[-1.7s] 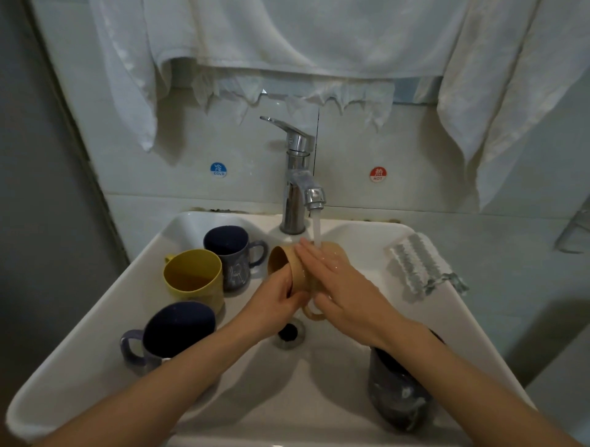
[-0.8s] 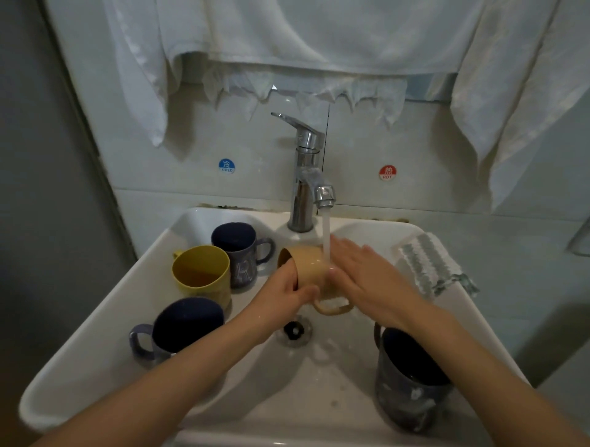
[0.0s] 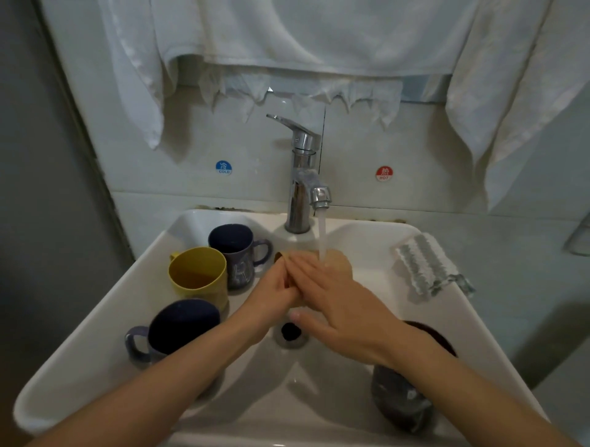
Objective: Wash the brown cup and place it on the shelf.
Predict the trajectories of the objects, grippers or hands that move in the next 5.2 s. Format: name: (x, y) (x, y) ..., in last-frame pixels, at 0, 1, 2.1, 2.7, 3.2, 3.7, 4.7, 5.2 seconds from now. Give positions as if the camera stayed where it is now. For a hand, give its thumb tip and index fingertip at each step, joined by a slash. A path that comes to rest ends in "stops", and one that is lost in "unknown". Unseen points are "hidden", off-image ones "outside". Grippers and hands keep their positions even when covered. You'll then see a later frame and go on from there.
light brown cup: (315, 269) (308, 271) (316, 268) (318, 267) (321, 271) (321, 268) (302, 262) (311, 265)
left hand: (313, 285)/(315, 261) (316, 273)/(313, 254) (314, 274)/(313, 250) (328, 295)/(328, 282) (316, 302)/(322, 287) (322, 304)/(324, 277) (313, 341)/(307, 314) (333, 292)/(336, 292)
right hand: (289, 304)/(285, 254) (309, 279)/(309, 240) (312, 284)/(315, 244) (321, 303)/(310, 242) (320, 303)/(312, 242) (317, 302)/(311, 242) (312, 299)/(309, 250) (315, 309)/(309, 251)

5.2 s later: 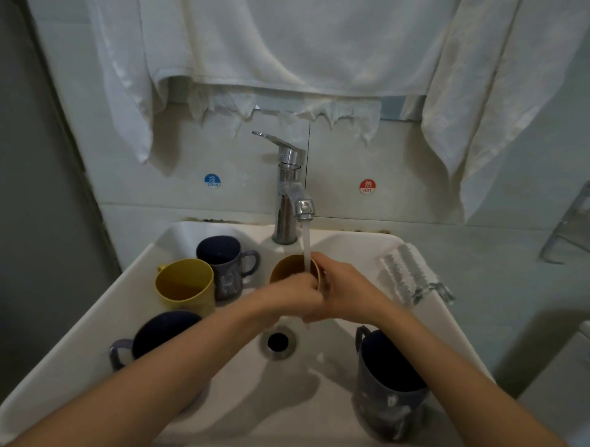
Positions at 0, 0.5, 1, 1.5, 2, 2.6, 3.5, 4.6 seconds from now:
light brown cup: (297, 276) (303, 276) (302, 274) (305, 277) (300, 276) (296, 270) (306, 272) (312, 299)
left hand: (318, 302)/(322, 302) (328, 291)/(322, 296) (316, 319)/(321, 305) (296, 319)/(304, 310) (346, 304)/(329, 311) (315, 297)/(319, 296) (325, 304)/(314, 307) (289, 275)/(280, 264)
right hand: (300, 319)/(295, 262) (300, 308)/(298, 254) (304, 314)/(297, 254) (305, 320)/(300, 259) (301, 308)/(301, 263) (311, 299)/(321, 224) (308, 309)/(308, 250) (320, 325)/(308, 270)

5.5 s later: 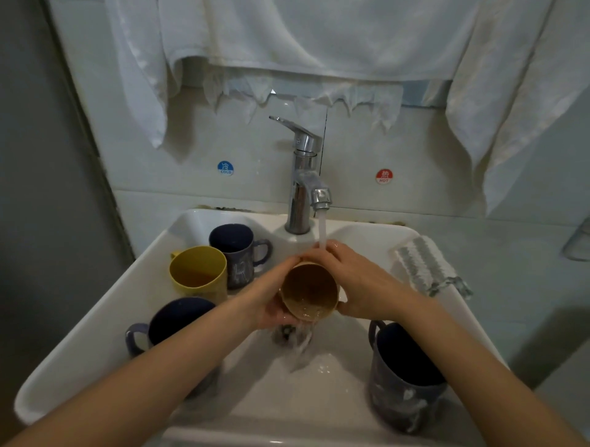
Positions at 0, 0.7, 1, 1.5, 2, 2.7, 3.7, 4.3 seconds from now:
light brown cup: (310, 290) (307, 266) (312, 275) (322, 286) (324, 295) (323, 299) (317, 286) (308, 294)
white and grey striped cloth: (429, 267) (429, 267) (429, 267) (429, 267) (429, 267) (429, 267) (416, 265) (318, 259)
left hand: (315, 258)/(308, 273) (322, 291)/(291, 229) (293, 186)/(263, 150) (301, 160)/(284, 106) (344, 270)/(306, 247) (335, 288)/(308, 253) (334, 291)/(302, 239) (332, 284)/(307, 246)
right hand: (323, 308)/(297, 251) (305, 257)/(315, 228) (305, 279)/(320, 234) (313, 288)/(331, 250) (320, 285)/(331, 254) (316, 299)/(320, 256) (420, 252)/(427, 245) (304, 262)/(293, 249)

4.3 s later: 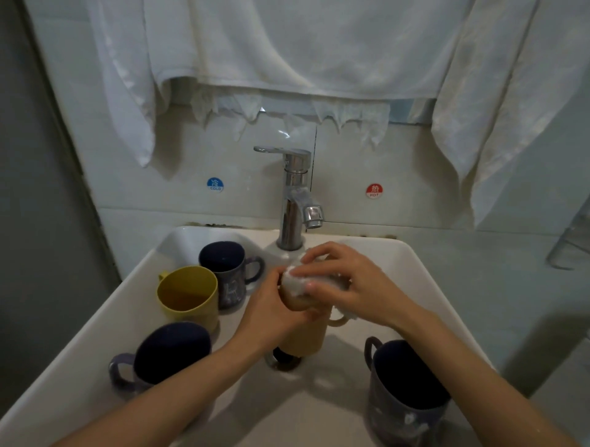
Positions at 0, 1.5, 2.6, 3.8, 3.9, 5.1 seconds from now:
light brown cup: (303, 315) (298, 304) (313, 291) (302, 279) (301, 280) (308, 282)
white and grey striped cloth: (313, 281) (337, 285) (356, 268) (320, 281) (321, 281) (375, 259)
left hand: (327, 305)/(301, 264) (306, 280)/(278, 261) (315, 279)/(302, 248) (323, 308)/(302, 248) (320, 305)/(299, 248) (303, 271)/(291, 264)
right hand: (299, 284)/(287, 269) (328, 247)/(315, 242) (351, 243)/(343, 241) (302, 269)/(295, 246) (303, 267)/(297, 245) (355, 244)/(366, 229)

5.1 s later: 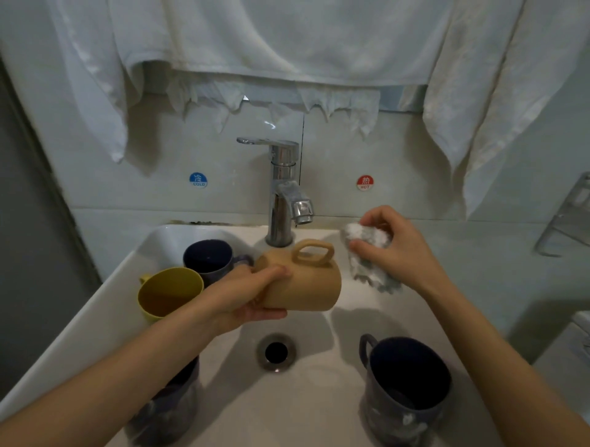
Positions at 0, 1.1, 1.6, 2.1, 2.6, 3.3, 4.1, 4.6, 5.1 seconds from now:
light brown cup: (299, 280) (307, 270) (298, 267) (297, 276) (308, 283) (306, 267) (316, 272) (304, 280) (306, 279)
white and grey striped cloth: (369, 255) (351, 265) (345, 263) (313, 276) (334, 273) (352, 271) (281, 293) (295, 285) (300, 288)
left hand: (293, 270)/(281, 262) (309, 305)/(295, 236) (307, 290)/(283, 249) (315, 301)/(289, 247) (319, 315)/(296, 251) (311, 301)/(289, 238) (299, 306)/(287, 255) (302, 308)/(288, 249) (300, 304)/(285, 248)
right hand: (347, 239)/(358, 223) (335, 238)/(338, 237) (332, 237)/(346, 223) (301, 251)/(292, 235) (321, 242)/(311, 234) (341, 231)/(338, 234) (274, 287)/(259, 260) (287, 270)/(269, 244) (286, 274)/(267, 247)

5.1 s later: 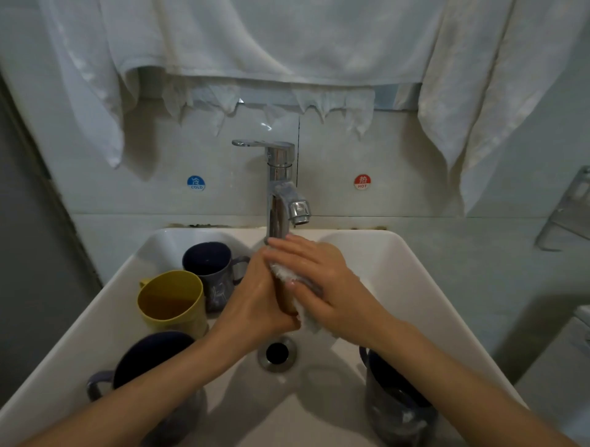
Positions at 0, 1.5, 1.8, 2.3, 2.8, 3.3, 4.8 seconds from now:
light brown cup: (304, 278) (295, 282) (301, 284) (329, 298) (322, 291) (312, 282) (297, 283)
white and grey striped cloth: (297, 288) (299, 283) (326, 274) (343, 258) (342, 258) (363, 268) (382, 278)
left hand: (298, 303)/(282, 248) (310, 310)/(284, 252) (315, 314)/(289, 256) (327, 330)/(310, 266) (323, 321)/(303, 259) (319, 310)/(279, 226) (285, 262)/(253, 238)
right hand: (283, 274)/(263, 247) (286, 275)/(273, 252) (312, 257)/(302, 247) (334, 239)/(322, 223) (333, 240)/(323, 229) (344, 238)/(345, 237) (349, 247)/(343, 249)

